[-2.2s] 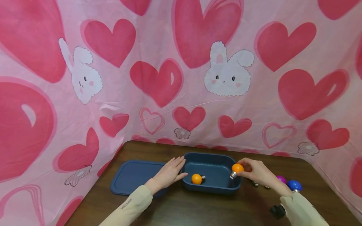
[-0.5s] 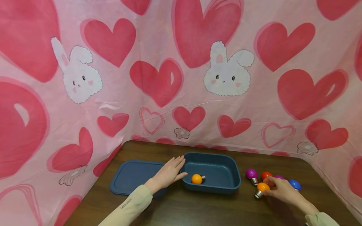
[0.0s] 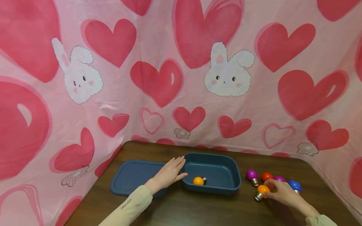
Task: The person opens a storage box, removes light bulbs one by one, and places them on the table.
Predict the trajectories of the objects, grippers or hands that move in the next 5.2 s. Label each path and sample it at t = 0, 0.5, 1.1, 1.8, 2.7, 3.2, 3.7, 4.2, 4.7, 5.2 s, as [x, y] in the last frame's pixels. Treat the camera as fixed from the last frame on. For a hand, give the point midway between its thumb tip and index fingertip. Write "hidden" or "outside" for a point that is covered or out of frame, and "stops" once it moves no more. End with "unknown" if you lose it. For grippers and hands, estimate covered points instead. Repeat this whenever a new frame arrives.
right hand: [266, 193] [266, 193] [266, 193] [266, 193] [252, 177] [229, 172] [216, 173] [205, 177] [198, 181] [198, 183]

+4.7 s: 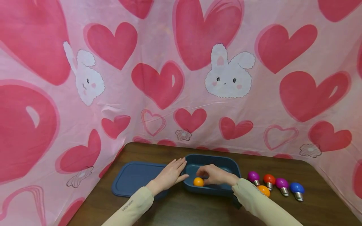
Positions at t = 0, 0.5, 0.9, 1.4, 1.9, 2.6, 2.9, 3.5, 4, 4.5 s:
orange light bulb: [199, 182] [200, 182] [202, 181] [211, 177] [223, 173] [243, 175] [252, 177] [269, 183] [278, 190] [278, 195]
right hand: [199, 183] [199, 184] [202, 184] [210, 179] [222, 176] [243, 179] [253, 181] [271, 186] [280, 193] [281, 198]

